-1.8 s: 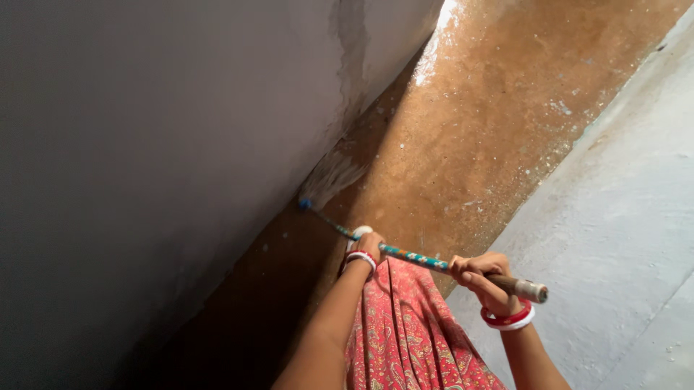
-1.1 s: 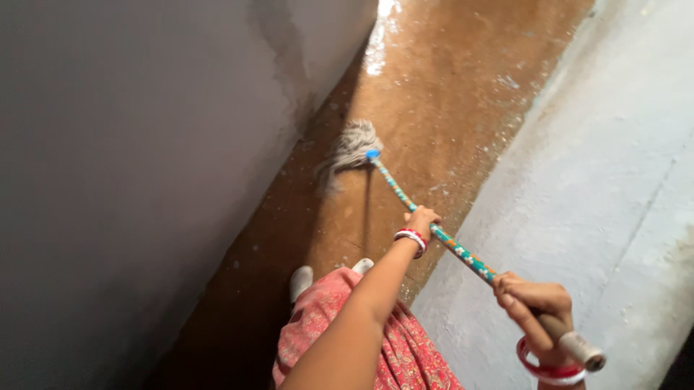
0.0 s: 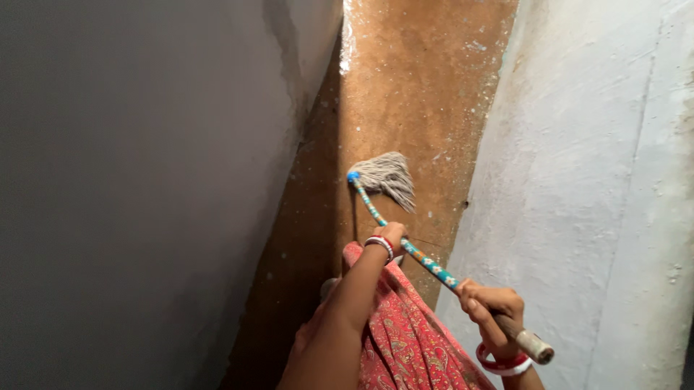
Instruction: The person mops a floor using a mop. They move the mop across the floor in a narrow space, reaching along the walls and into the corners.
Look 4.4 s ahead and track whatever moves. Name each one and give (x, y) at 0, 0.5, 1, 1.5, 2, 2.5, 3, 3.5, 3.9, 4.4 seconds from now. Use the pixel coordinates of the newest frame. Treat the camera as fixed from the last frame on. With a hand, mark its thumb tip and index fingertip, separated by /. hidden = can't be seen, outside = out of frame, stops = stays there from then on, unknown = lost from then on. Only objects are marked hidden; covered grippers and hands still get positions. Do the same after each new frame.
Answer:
string mop with blue floral handle: (393, 233) (326, 299) (344, 320) (433, 371) outside (373, 273) (327, 292) outside (332, 373) (384, 246)
left hand: (406, 249)/(405, 244) (355, 291)/(351, 293) (372, 313)/(371, 311) (433, 370)/(436, 366) outside (376, 287)/(378, 285) (347, 289)/(346, 289) (348, 376)/(348, 376) (355, 351)/(353, 351) (398, 244)/(397, 244)
right hand: (472, 302)/(484, 322) (410, 348)/(439, 347) outside outside outside outside outside outside outside (431, 348)/(453, 359)

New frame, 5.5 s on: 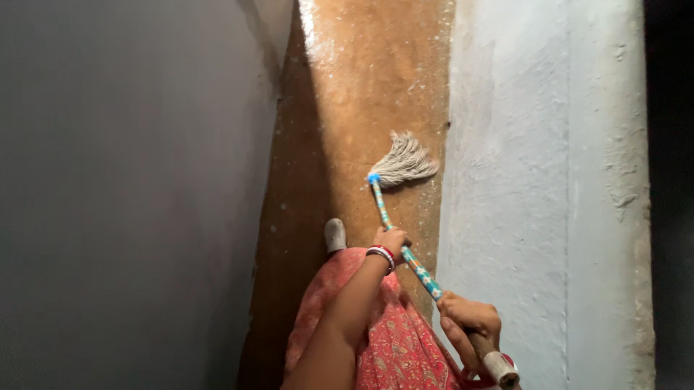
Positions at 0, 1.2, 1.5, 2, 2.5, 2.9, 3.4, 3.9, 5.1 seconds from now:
string mop with blue floral handle: (397, 241) (429, 214) (412, 262) (321, 375) outside outside outside outside outside
left hand: (403, 257)/(404, 253) (453, 241)/(442, 224) (442, 285)/(425, 277) (372, 353)/(360, 356) outside outside outside outside outside
right hand: (446, 320)/(460, 334) (452, 300)/(462, 310) (429, 363)/(442, 374) outside outside outside outside outside outside

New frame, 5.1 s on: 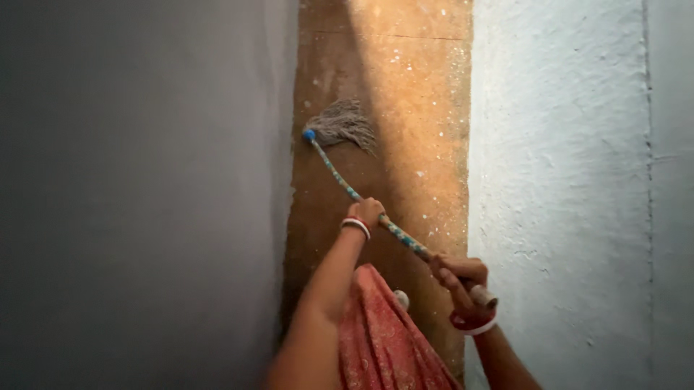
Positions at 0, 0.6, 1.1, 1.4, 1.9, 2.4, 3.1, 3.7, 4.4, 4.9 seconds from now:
string mop with blue floral handle: (363, 203) (392, 297) (404, 371) (425, 350) (528, 313) (511, 384) outside (550, 325) (445, 361) outside
left hand: (381, 217)/(381, 218) (414, 276)/(412, 279) (426, 336)/(418, 340) (448, 315)/(444, 321) (558, 297)/(553, 299) (538, 369)/(527, 360) (459, 370)/(450, 368) (574, 317)/(567, 315) (466, 320)/(457, 325) (443, 343)/(438, 347)
right hand: (442, 271)/(451, 283) (506, 348)/(521, 354) (506, 351)/(516, 359) (530, 343)/(552, 351) (688, 383)/(675, 375) outside outside outside outside outside

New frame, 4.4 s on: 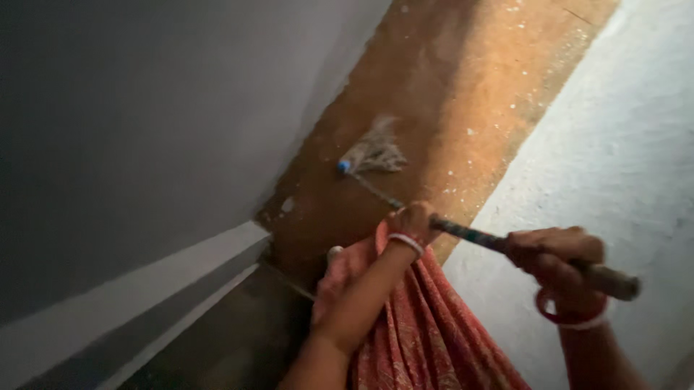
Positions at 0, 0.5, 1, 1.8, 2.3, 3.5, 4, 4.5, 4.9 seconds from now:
string mop with blue floral handle: (410, 212) (376, 240) (540, 171) outside outside outside outside outside outside
left hand: (443, 219)/(432, 223) (408, 237)/(402, 240) (528, 204)/(515, 171) (632, 32)/outside outside outside outside outside outside
right hand: (544, 259)/(554, 279) (472, 266)/(493, 265) (540, 251)/(561, 261) outside outside outside outside outside outside

